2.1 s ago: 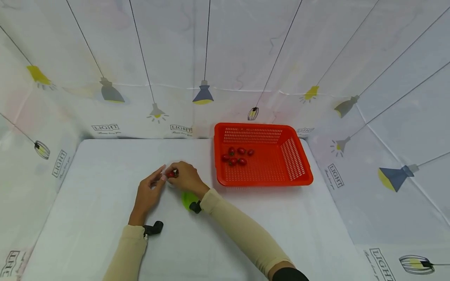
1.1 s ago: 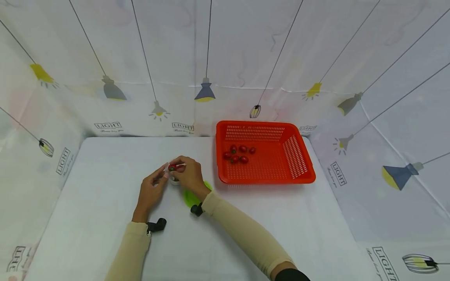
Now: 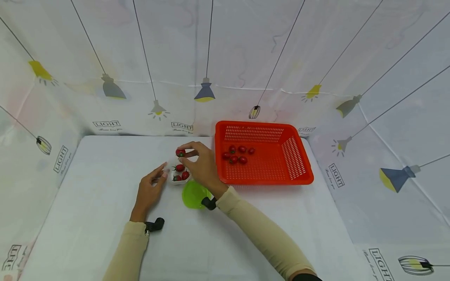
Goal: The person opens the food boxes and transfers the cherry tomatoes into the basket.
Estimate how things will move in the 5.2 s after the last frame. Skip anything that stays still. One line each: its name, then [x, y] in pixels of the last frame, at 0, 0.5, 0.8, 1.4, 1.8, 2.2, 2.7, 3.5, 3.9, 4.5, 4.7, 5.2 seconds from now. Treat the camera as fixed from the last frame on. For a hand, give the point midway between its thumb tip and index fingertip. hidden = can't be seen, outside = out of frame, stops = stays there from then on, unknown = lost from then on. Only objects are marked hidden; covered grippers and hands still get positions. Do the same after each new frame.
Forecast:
red cherry tomato: [181, 152] [197, 146] [204, 145] [223, 142] [233, 142] [241, 144] [247, 149] [250, 160] [249, 165] [249, 169] [250, 174] [250, 174]
right hand: [186, 153] [202, 147] [209, 145] [227, 141] [236, 142] [243, 144] [250, 150] [254, 161] [253, 165] [253, 165] [253, 164] [239, 155]

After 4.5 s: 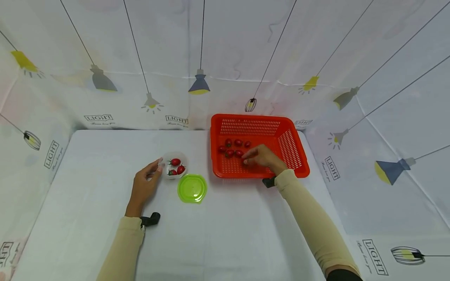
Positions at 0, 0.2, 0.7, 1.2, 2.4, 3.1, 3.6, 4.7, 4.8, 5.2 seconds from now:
right hand: [249, 160] [249, 159] [235, 149] [210, 154] [184, 160] [181, 160] [180, 164] stops

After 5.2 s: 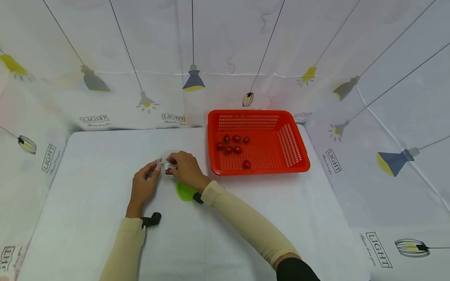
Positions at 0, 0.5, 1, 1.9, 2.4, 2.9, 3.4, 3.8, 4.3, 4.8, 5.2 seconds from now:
red cherry tomato: [172, 162] [168, 163] [165, 163] [164, 160] [167, 157] [173, 157] [174, 160] [177, 160] [180, 158] [195, 151] [208, 148]
right hand: [176, 164] [173, 165] [169, 166] [170, 160] [173, 157] [180, 157] [180, 160] [183, 159] [186, 158] [200, 151] [212, 148]

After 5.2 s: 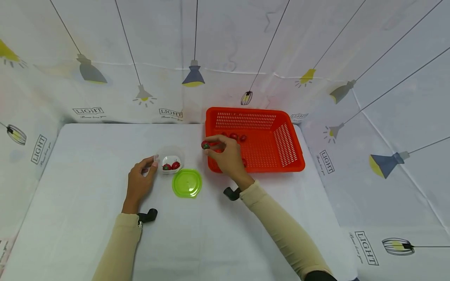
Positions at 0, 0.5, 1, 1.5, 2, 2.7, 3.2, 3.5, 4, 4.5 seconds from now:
red cherry tomato: [206, 145] [218, 146] [220, 154] [221, 155] [223, 154] [224, 155] [225, 156] [225, 158] [220, 156] [218, 155]
right hand: [211, 145] [222, 146] [224, 155] [226, 156] [227, 156] [228, 156] [229, 157] [229, 157] [229, 152] [213, 136]

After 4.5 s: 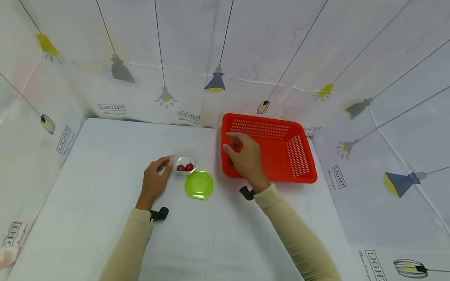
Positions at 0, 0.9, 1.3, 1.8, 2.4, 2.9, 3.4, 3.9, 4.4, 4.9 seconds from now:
red cherry tomato: [181, 168] [181, 168] [181, 168] [179, 166] [180, 162] [183, 159] [187, 153] [198, 148] [208, 145] [223, 144]
right hand: [231, 140] [189, 161] [185, 166] [183, 169] [185, 163] [188, 160] [192, 154] [201, 149] [212, 146] [227, 144]

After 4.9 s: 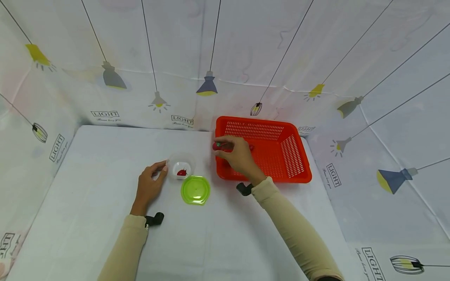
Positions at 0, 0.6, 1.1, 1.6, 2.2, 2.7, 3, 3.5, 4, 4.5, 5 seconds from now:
red cherry tomato: [217, 146] [233, 145] [243, 142] [250, 140] [252, 138] [249, 144] [249, 150] [248, 153] [250, 152] hidden hidden
right hand: [220, 147] [234, 146] [244, 144] [252, 142] [255, 140] [252, 147] [253, 149] [251, 151] [253, 147] [240, 134] [214, 142]

